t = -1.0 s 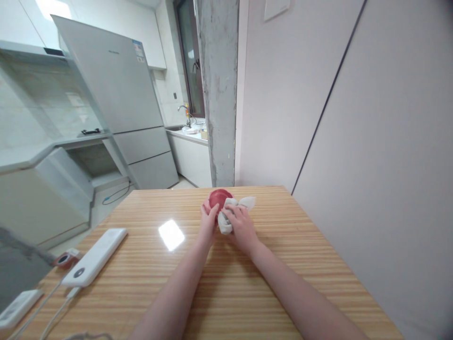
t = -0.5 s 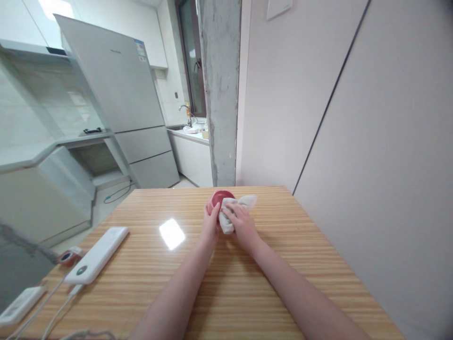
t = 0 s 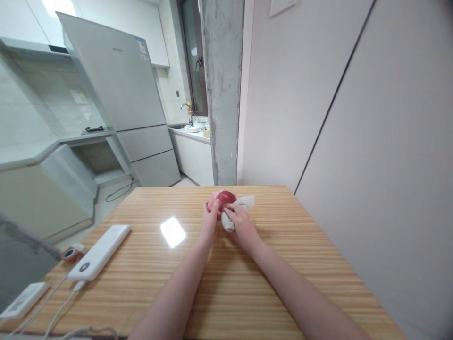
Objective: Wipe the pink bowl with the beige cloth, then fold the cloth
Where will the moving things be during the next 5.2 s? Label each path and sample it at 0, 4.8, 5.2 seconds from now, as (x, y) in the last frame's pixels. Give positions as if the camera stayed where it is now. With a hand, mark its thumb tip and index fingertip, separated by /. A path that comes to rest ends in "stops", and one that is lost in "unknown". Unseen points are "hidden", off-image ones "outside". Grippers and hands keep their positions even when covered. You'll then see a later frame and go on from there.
beige cloth: (234, 212) (236, 220) (235, 222)
right hand: (230, 223)/(221, 212) (242, 204)/(232, 203) (240, 203)/(228, 202)

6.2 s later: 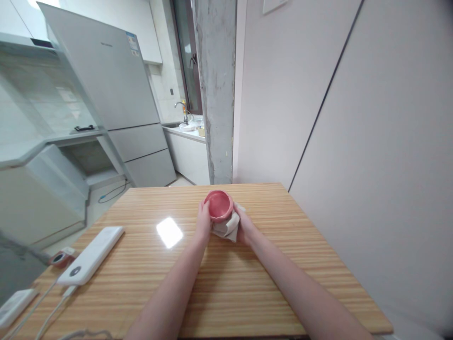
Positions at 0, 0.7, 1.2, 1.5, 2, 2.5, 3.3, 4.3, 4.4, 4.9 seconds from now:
pink bowl: (219, 206) (224, 210) (211, 202) (217, 203) (276, 192) (279, 196) stops
beige cloth: (229, 225) (238, 219) (230, 233) (230, 237) (233, 232) (233, 232) (226, 224) (248, 228) (274, 233) (300, 235)
left hand: (211, 200)/(212, 199) (215, 202)/(216, 202) (199, 201)/(202, 201) (204, 199)/(207, 199) (244, 251)/(242, 237) (236, 239)/(238, 241) (211, 201)/(209, 205) (229, 218)/(230, 222) stops
right hand: (233, 203)/(223, 204) (238, 202)/(230, 202) (229, 214)/(230, 206) (221, 226)/(221, 203) (270, 199)/(278, 196) (272, 200)/(281, 197) (237, 224)/(239, 222) (263, 222)/(257, 222) (275, 221)/(271, 221) unknown

